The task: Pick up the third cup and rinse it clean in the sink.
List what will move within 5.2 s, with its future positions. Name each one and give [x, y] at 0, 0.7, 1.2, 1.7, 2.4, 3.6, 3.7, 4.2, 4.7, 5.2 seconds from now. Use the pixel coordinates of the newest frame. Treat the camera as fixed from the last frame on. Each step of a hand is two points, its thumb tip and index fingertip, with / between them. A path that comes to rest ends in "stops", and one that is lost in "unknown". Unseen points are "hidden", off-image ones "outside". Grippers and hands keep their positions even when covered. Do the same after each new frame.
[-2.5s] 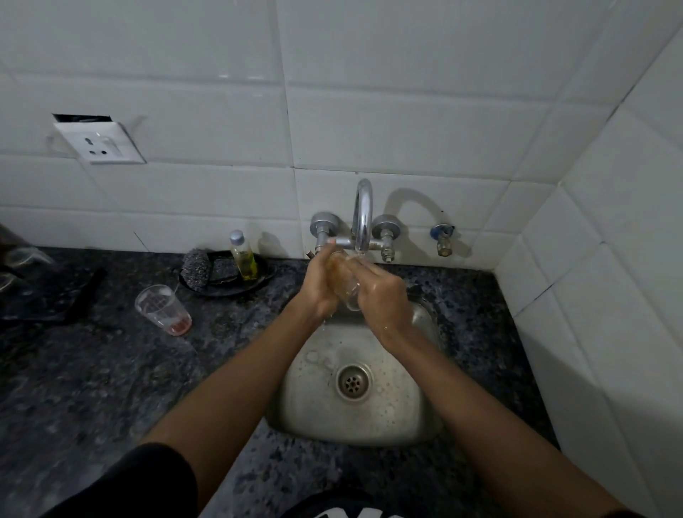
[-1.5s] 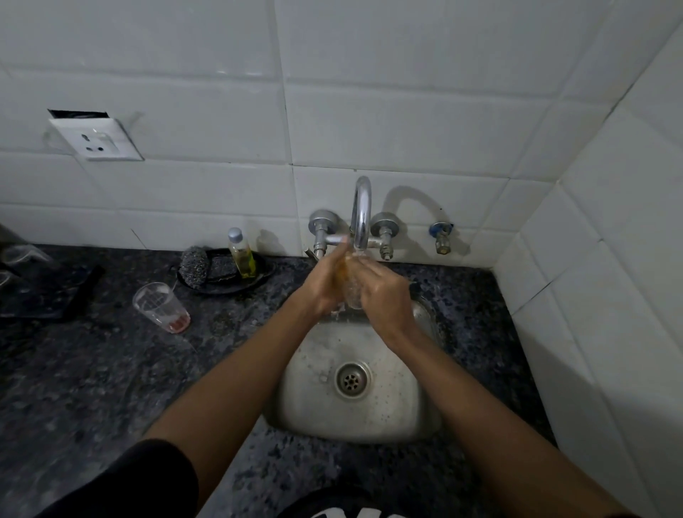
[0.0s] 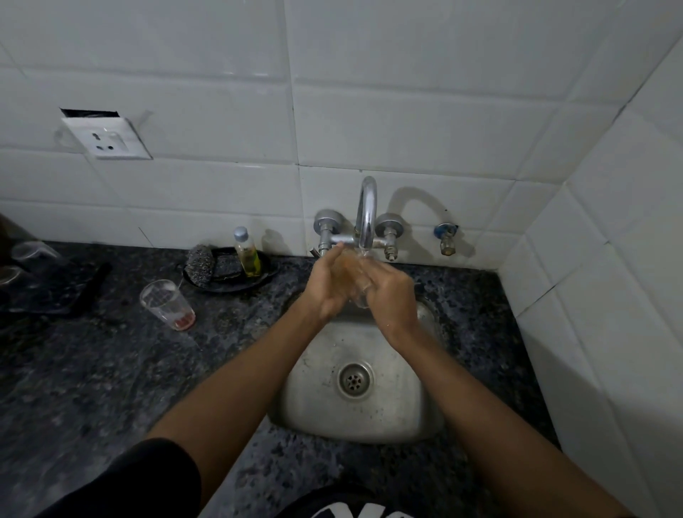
clear glass cup: [355, 278] [359, 282] [365, 282] [375, 291] stops
left hand: [345, 250]/[363, 260] [355, 254]/[359, 263] [360, 251]/[365, 252] [362, 302]/[376, 266] [361, 297]/[368, 264] [361, 299]/[369, 269] [361, 299]/[372, 268] [364, 297]/[374, 272] stops
right hand: [364, 273]/[358, 254] [362, 270]/[363, 262] [352, 313]/[355, 289] [361, 312]/[378, 299] [356, 304]/[373, 277] [358, 302]/[377, 275] [357, 310]/[375, 271] [358, 298]/[375, 288] [360, 312]/[372, 279] [356, 298]/[367, 285]

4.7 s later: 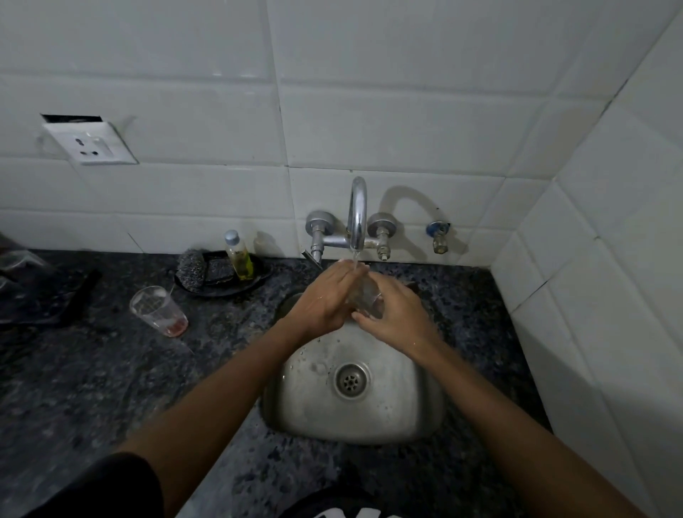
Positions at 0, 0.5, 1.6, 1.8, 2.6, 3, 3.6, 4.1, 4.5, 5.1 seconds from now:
clear glass cup: [365, 294] [369, 293] [345, 295] [345, 295] [344, 291] [350, 288] [350, 287] [348, 292] [344, 285] [349, 294]
left hand: [355, 297]/[364, 268] [357, 295]/[364, 270] [349, 275]/[363, 280] [343, 276]/[357, 278] [347, 274]/[362, 279] [355, 275]/[369, 278] [349, 274]/[370, 274] [350, 273]/[366, 281] [345, 273]/[358, 278] [353, 274]/[365, 281]
right hand: [353, 313]/[365, 280] [348, 300]/[360, 286] [348, 313]/[343, 274] [360, 302]/[357, 275] [354, 300]/[348, 299] [364, 290]/[362, 293] [364, 292]/[355, 290] [374, 296]/[367, 296] [359, 300]/[355, 287] [364, 296]/[360, 295]

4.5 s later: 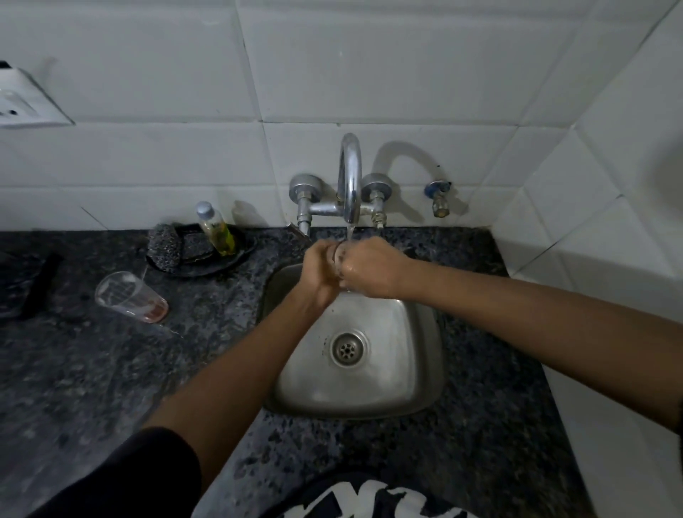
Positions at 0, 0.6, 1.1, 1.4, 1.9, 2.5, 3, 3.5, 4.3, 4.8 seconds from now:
clear glass cup: [337, 261] [343, 271] [342, 257] [345, 259] [342, 259] [344, 274] [346, 263] [352, 261] [363, 254] [366, 264]
left hand: [338, 246]/[352, 251] [346, 247]/[359, 254] [335, 246]/[361, 249] [340, 244]/[358, 250] [329, 239]/[347, 244] [340, 245]/[332, 237] [311, 224]/[291, 213] [306, 235]/[306, 222] [311, 261]/[303, 246] [317, 270]/[304, 251]
right hand: [355, 276]/[349, 262] [360, 273]/[356, 272] [346, 278]/[345, 270] [351, 273]/[347, 266] [333, 269]/[329, 259] [334, 300]/[349, 269] [328, 290]/[344, 248] [328, 283]/[350, 242] [332, 275]/[361, 239] [338, 280]/[369, 245]

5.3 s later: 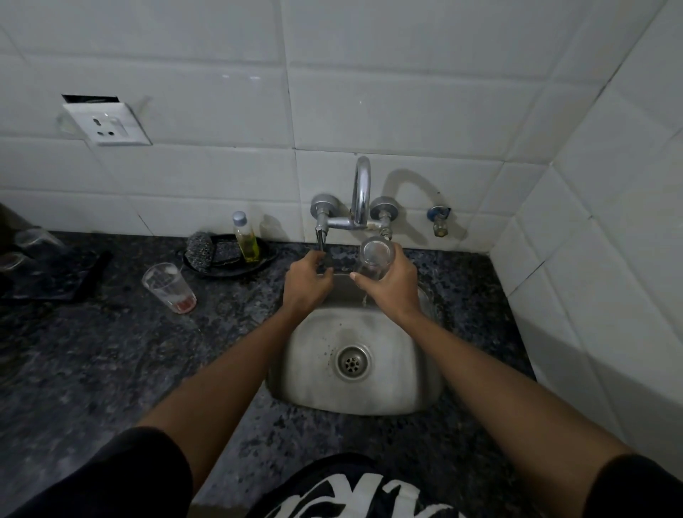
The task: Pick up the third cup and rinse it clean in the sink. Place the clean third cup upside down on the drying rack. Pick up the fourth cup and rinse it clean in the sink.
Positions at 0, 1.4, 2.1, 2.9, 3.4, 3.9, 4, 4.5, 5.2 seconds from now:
clear glass cup: [376, 258] [47, 243] [70, 244] [68, 245] stops
clear glass cup with red residue: [170, 288] [170, 288] [170, 288] [170, 288] [170, 288] [177, 296] [192, 299] [326, 296] [358, 249]
left hand: [330, 269]/[322, 254] [48, 324]/[17, 318] [50, 319]/[16, 315] [49, 319]/[15, 315] [66, 324]/[45, 319] [156, 347]/[140, 325] [159, 349]/[150, 330] [297, 298]/[282, 276] [320, 233]/[323, 244]
right hand: [350, 275]/[378, 250] [17, 265]/[47, 236] [52, 263]/[65, 237] [52, 264]/[67, 237] [91, 277]/[101, 256] [162, 309]/[165, 277] [173, 317]/[182, 278] [307, 309]/[329, 276] [341, 252]/[361, 225]

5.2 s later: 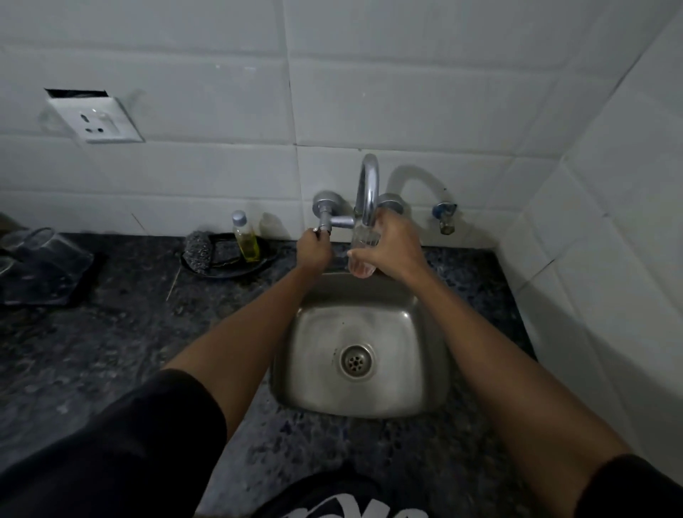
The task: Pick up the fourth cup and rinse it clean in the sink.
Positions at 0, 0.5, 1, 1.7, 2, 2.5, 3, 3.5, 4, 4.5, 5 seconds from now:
left hand: [323, 232]/[326, 244] [321, 234]/[327, 241] [343, 239]/[361, 245] [346, 233]/[363, 242] [348, 228]/[367, 240] [346, 231]/[374, 244] [344, 229]/[364, 242] [346, 231]/[373, 247] [345, 237]/[366, 247] [342, 235]/[371, 247] [342, 231]/[365, 246]
right hand: [347, 254]/[367, 225] [346, 256]/[363, 225] [366, 269]/[365, 255] [347, 270]/[343, 264] [348, 265]/[349, 255] [346, 271]/[340, 263] [351, 272]/[345, 256] [346, 267]/[340, 257] [349, 274]/[336, 261] [346, 266]/[339, 256] [359, 276]/[338, 258]

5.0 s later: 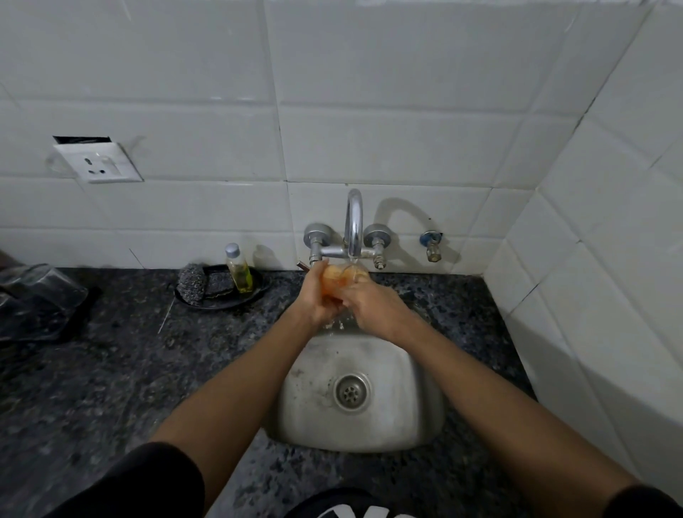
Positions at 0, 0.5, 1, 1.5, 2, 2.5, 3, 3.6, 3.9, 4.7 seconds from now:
clear glass cup with red residue: [344, 279] [347, 284] [345, 295] [336, 293] [343, 287] [347, 297] [342, 291] [344, 292] [344, 291] [341, 297]
left hand: [331, 261]/[354, 275] [340, 274]/[360, 286] [335, 273]/[338, 278] [337, 276]/[320, 260] [337, 260]/[332, 262] [339, 263]/[357, 279] [333, 263]/[343, 272] [336, 263]/[349, 272] [332, 260]/[345, 272] [341, 264]/[356, 278]
right hand: [348, 305]/[328, 288] [333, 299]/[327, 290] [356, 278]/[338, 289] [371, 304]/[363, 309] [363, 299]/[358, 276] [356, 292]/[346, 273] [356, 287]/[350, 269] [354, 286]/[348, 269] [352, 285]/[346, 264] [347, 297]/[339, 275]

